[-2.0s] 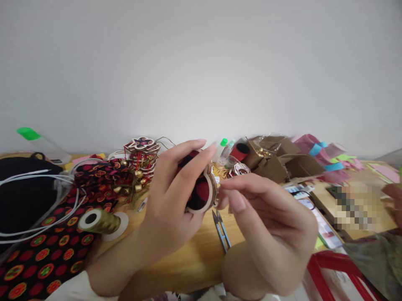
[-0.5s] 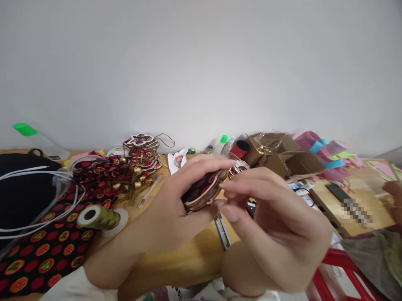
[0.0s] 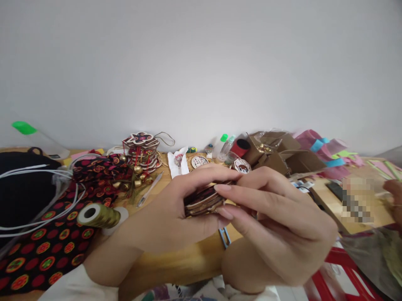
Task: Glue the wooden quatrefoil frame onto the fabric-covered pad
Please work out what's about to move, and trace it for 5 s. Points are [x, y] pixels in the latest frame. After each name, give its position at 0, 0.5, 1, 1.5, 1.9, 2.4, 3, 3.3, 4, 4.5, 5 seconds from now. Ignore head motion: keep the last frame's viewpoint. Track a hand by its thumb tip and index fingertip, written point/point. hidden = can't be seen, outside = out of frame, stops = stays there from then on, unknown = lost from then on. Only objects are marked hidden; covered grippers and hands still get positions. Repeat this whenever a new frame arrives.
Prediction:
wooden quatrefoil frame with patterned fabric pad: [206, 199] [206, 202] [206, 193] [200, 184] [193, 178] [124, 145] [104, 141] [112, 144] [154, 147] [175, 154] [179, 159]
left hand: [233, 215]/[256, 186] [235, 221]/[256, 191] [231, 202]/[252, 174] [222, 194]/[237, 162] [214, 185]/[224, 154] [167, 149]/[146, 105] [150, 143]/[123, 100] [153, 149]/[130, 103] [184, 152]/[174, 120] [193, 152]/[190, 130] [198, 159]/[198, 135]
right hand: [220, 203]/[219, 189] [226, 205]/[220, 199] [226, 196]/[225, 202] [227, 200]/[228, 209] [238, 184]/[230, 195] [183, 145]/[183, 149] [179, 152]/[180, 155] [178, 152]/[180, 155] [239, 125]/[224, 151] [245, 133]/[251, 165] [241, 138]/[248, 168]

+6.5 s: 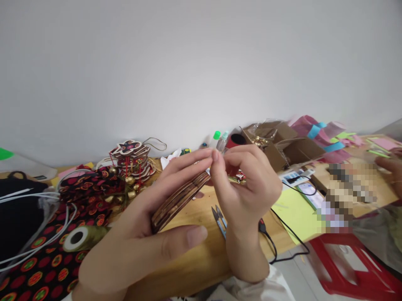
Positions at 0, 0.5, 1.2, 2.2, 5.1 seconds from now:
left hand: [213, 226]/[217, 162] [205, 221]/[209, 163] [204, 225]/[209, 164] [212, 240]/[213, 168] unknown
right hand: [218, 152]/[219, 172] [217, 153]/[219, 174] [218, 166]/[212, 169] [219, 162]/[219, 168] [167, 155]/[172, 151]

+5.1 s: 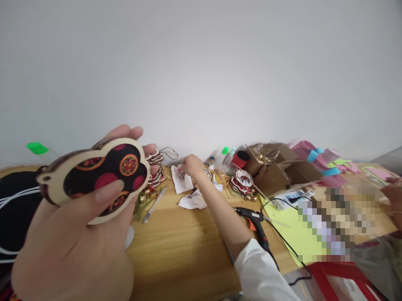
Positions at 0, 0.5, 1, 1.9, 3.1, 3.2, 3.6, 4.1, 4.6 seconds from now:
wooden quatrefoil frame with patterned fabric pad: hidden [153, 181] [200, 194] [208, 189] [224, 191] [224, 192] stops
right hand: [179, 164]/[183, 161] [176, 160]/[180, 157] [229, 164]/[227, 151] [202, 211]/[208, 168] [217, 209]/[217, 167] [218, 208]/[216, 168] [219, 207]/[220, 170] [220, 207]/[223, 171] [220, 208]/[224, 175]

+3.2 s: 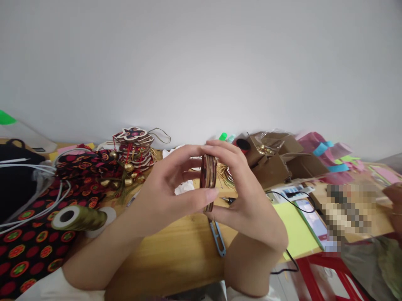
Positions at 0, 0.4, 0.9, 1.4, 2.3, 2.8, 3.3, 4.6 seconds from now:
wooden quatrefoil frame with patterned fabric pad: [209, 181] [208, 182] [208, 183] [209, 184] [209, 184] [209, 184] [209, 184] [202, 207]
left hand: [217, 190]/[221, 155] [217, 192]/[221, 157] [220, 193]/[221, 158] [220, 194]/[221, 160] [220, 196]/[220, 158] [221, 195]/[223, 159] [216, 191]/[222, 160] [205, 245]/[214, 168]
right hand: [202, 200]/[201, 151] [202, 198]/[204, 153] [203, 199]/[208, 153] [203, 200]/[208, 159] [204, 200]/[211, 162] [205, 201]/[211, 162] [204, 200]/[210, 162] [251, 249]/[249, 243]

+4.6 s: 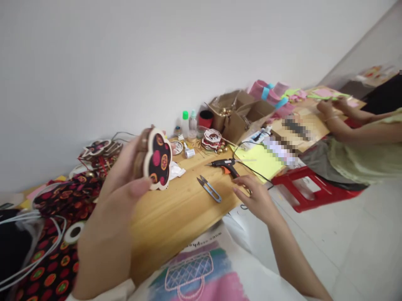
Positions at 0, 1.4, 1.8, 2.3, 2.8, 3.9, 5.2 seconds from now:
wooden quatrefoil frame with patterned fabric pad: [155, 159] [176, 187] [179, 189] [162, 185] [179, 195] [160, 191] [159, 190]
blue thread snips: [209, 189] [209, 189] [209, 189] [209, 187] [211, 180] stops
left hand: [159, 173]/[159, 135] [163, 181]/[179, 178] [167, 184]/[182, 179] [151, 182]/[165, 175] [186, 206]/[168, 180] [171, 198]/[149, 184] [169, 197]/[147, 184]
right hand: [234, 186]/[233, 184] [219, 174]/[232, 169] [221, 172]/[232, 169] [209, 195]/[211, 186] [215, 186]/[212, 181] [194, 213]/[192, 193] [202, 192]/[200, 190]

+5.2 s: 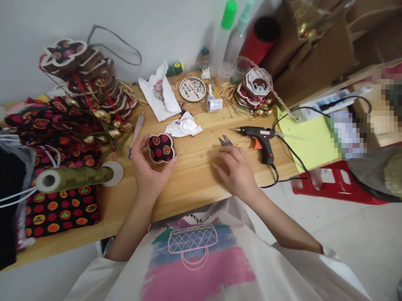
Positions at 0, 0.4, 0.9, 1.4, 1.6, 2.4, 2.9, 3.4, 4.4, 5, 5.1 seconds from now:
wooden quatrefoil frame with patterned fabric pad: [161, 148] [161, 149] [171, 153] [170, 153] [170, 152] [171, 153] [176, 156] [177, 156] [170, 154] [174, 154] [175, 154]
left hand: [174, 158]/[146, 137] [173, 158]/[146, 137] [180, 163]/[161, 140] [179, 163]/[159, 140] [178, 162]/[159, 141] [179, 162]/[162, 141] [180, 164]/[168, 143] [181, 164]/[170, 143] [178, 162]/[160, 142] [183, 163]/[167, 142] [183, 163]/[167, 142]
right hand: [216, 163]/[213, 158] [218, 160]/[218, 162] [238, 136]/[241, 141] [209, 146]/[209, 149] [209, 146]/[209, 149] [205, 105]/[215, 115] [112, 39]/[138, 49] [136, 57]/[145, 62] [231, 54]/[217, 70] [205, 165]/[206, 145] [205, 164]/[206, 145]

